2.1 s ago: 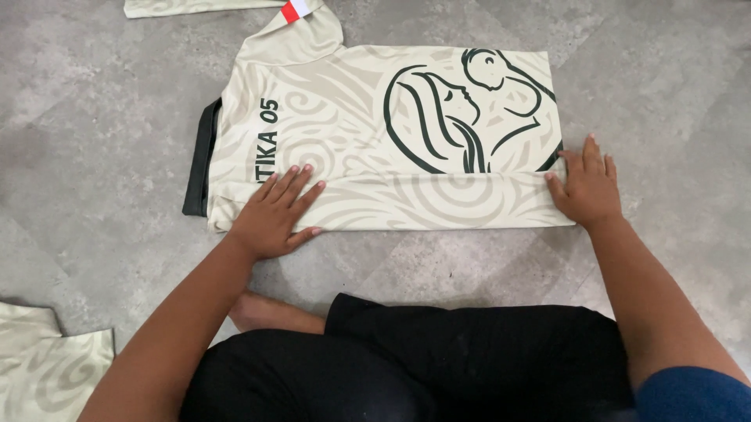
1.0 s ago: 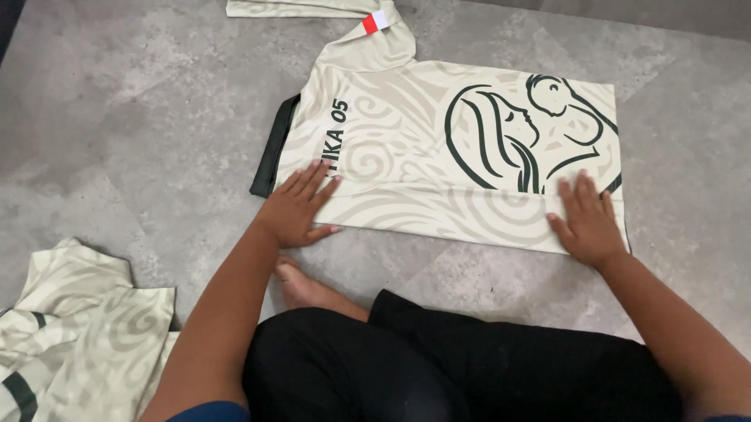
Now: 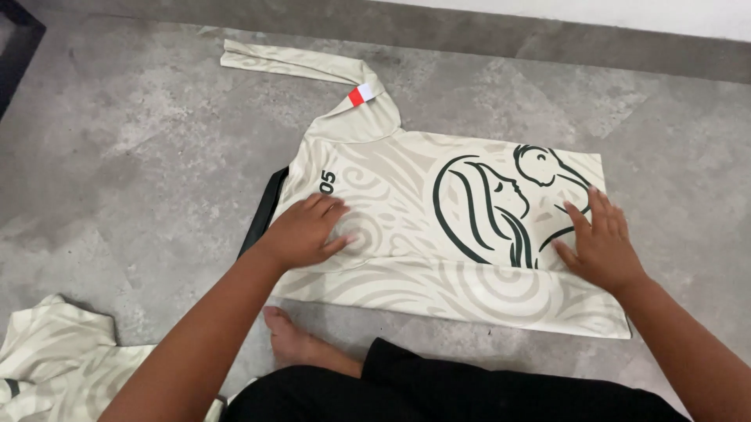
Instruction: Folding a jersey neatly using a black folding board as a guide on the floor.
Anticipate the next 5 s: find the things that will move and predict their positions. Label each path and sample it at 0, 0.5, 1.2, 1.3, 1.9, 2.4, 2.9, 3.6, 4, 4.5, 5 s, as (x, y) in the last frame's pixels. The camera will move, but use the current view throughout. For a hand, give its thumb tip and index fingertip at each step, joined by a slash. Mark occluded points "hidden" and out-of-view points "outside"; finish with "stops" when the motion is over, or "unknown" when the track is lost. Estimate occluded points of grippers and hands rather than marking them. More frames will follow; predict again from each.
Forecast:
cream patterned jersey with dark collar: (446, 227) (430, 222) (420, 224) (421, 225) (425, 223) (430, 237) (418, 213) (421, 216) (427, 220) (416, 210) (418, 213)
left hand: (350, 240)/(349, 207) (396, 148)/(371, 127) (395, 146)/(375, 123) (394, 145)/(375, 122) (394, 147)/(377, 137) (390, 146)/(375, 135) (388, 147)/(374, 129) (388, 149)/(377, 140) (365, 167)/(372, 148) (351, 118)/(352, 124) (334, 123)/(329, 125)
right hand: (556, 245)/(568, 205) (389, 122)/(401, 103) (371, 84)/(382, 75) (369, 79)/(376, 62) (382, 188)/(380, 172) (373, 211)/(376, 159) (362, 320)/(386, 310) (400, 264)/(394, 281) (431, 266)/(435, 291) (393, 309)/(384, 280) (391, 329)/(400, 331)

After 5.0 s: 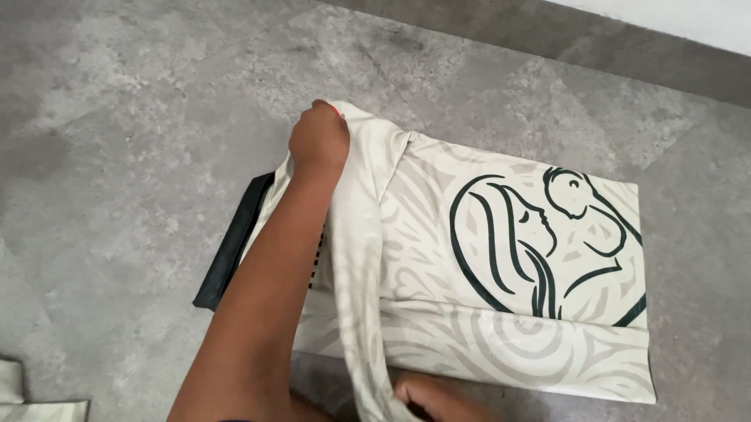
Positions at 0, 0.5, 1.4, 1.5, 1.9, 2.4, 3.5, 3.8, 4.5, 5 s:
cream patterned jersey with dark collar: (439, 258) (447, 256) (459, 274) (462, 275) (459, 273) (456, 267) (461, 273) (453, 257) (444, 254) (443, 254)
left hand: (335, 120)/(328, 121) (325, 104)/(317, 107) (320, 242)/(315, 251) (315, 244)/(314, 252) (299, 240)/(304, 243) (300, 242)/(303, 223) (334, 214)/(328, 191) (346, 220)/(343, 200) (322, 148)/(318, 146) (333, 116)/(331, 96)
right hand: (398, 417)/(408, 418) outside outside/(304, 410) outside outside outside (476, 336)/(460, 345) (546, 211)/(535, 209) (584, 201)/(590, 205) (588, 179)/(610, 181)

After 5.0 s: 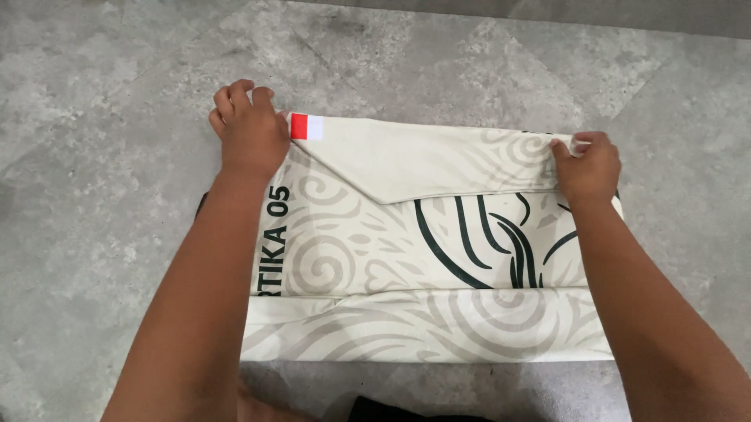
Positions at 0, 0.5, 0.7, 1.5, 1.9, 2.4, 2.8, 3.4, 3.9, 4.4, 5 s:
cream patterned jersey with dark collar: (417, 240) (417, 242) (417, 242) (420, 245) (416, 263) (423, 267) (421, 266) (424, 258) stops
left hand: (277, 118)/(270, 97) (360, 141)/(339, 106) (307, 132)/(290, 104) (280, 128)/(276, 121) (260, 194)/(265, 185) (246, 228)/(263, 221) (271, 258)/(260, 234) (346, 261)/(338, 230) (402, 234)/(381, 194) (338, 206)/(310, 175) (320, 194)/(257, 167)
right hand: (553, 140)/(577, 139) (457, 156)/(467, 121) (507, 147)/(520, 116) (565, 150)/(573, 148) (596, 222)/(591, 205) (583, 255)/(585, 238) (640, 267)/(647, 251) (568, 264)/(566, 247) (429, 229)/(433, 200) (430, 216)/(439, 178) (631, 237)/(655, 222)

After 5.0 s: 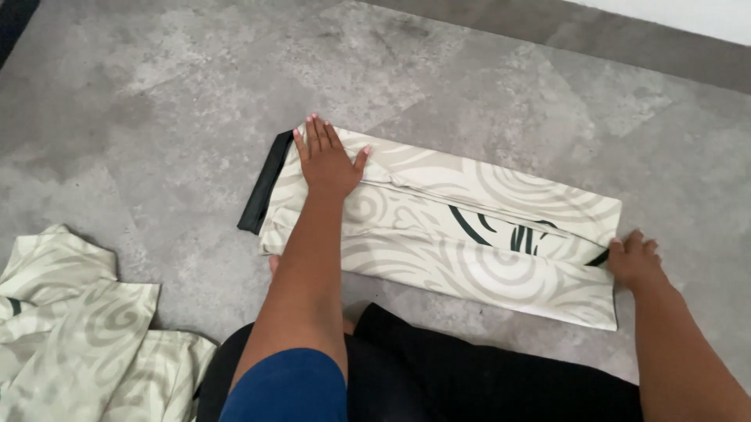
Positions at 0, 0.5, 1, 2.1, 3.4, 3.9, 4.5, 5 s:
cream patterned jersey with dark collar: (440, 225) (414, 222) (397, 222) (376, 216) (375, 215) (375, 215) (377, 212) (400, 222)
left hand: (369, 149)/(325, 121) (505, 233)/(513, 206) (578, 219)/(611, 218) (518, 195)/(535, 189) (526, 217)/(536, 195) (519, 216)/(537, 193) (521, 196)/(533, 202) (527, 176)/(531, 176)
right hand: (617, 237)/(641, 231) (610, 287)/(620, 295) (606, 314)/(614, 316) (536, 296)/(550, 302) (478, 278)/(479, 231) (506, 275)/(512, 273) (532, 296)/(536, 293) (562, 285)/(568, 282)

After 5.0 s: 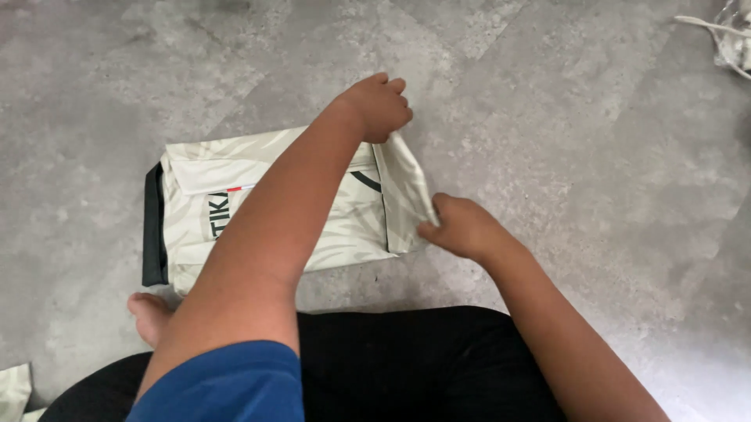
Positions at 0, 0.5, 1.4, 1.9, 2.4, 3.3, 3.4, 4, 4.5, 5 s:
cream patterned jersey with dark collar: (287, 209) (278, 202) (324, 193) (362, 178) (336, 182) (335, 183) (332, 183) (325, 189) stops
left hand: (382, 126)/(389, 124) (326, 163)/(339, 141) (287, 167)/(299, 158) (329, 136)/(340, 123) (261, 152)/(270, 145) (270, 133)/(269, 143) (264, 129)/(269, 142) (278, 149)/(276, 123) (291, 156)/(282, 125) (285, 157)/(278, 125)
right hand: (419, 228)/(432, 222) (331, 248)/(335, 229) (327, 263)/(328, 243) (369, 235)/(371, 216) (300, 262)/(297, 243) (286, 268)/(286, 257) (286, 269)/(286, 258) (288, 252)/(273, 216) (291, 247)/(270, 212) (299, 185)/(291, 154)

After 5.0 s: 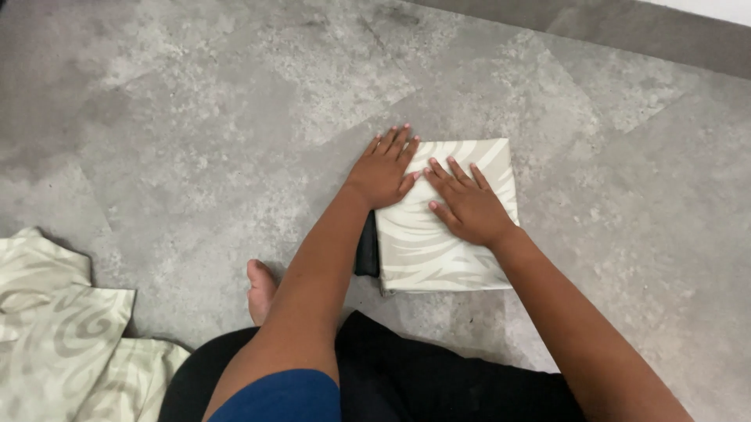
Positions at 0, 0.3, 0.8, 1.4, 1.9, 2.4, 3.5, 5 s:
cream patterned jersey with dark collar: (444, 216) (444, 216) (448, 208) (448, 208) (424, 218) (423, 218) (429, 233) (416, 222)
left hand: (417, 174)/(417, 141) (419, 174)/(414, 141) (409, 174)/(419, 150) (399, 182)/(395, 165) (387, 151)/(375, 141) (381, 144)/(370, 149) (398, 174)/(397, 155) (462, 198)/(454, 195)
right hand: (427, 205)/(424, 173) (480, 176)/(508, 152) (426, 223)/(437, 179) (422, 229)/(438, 195) (483, 186)/(506, 171) (498, 179)/(507, 179) (487, 217)/(506, 213) (516, 221)/(511, 225)

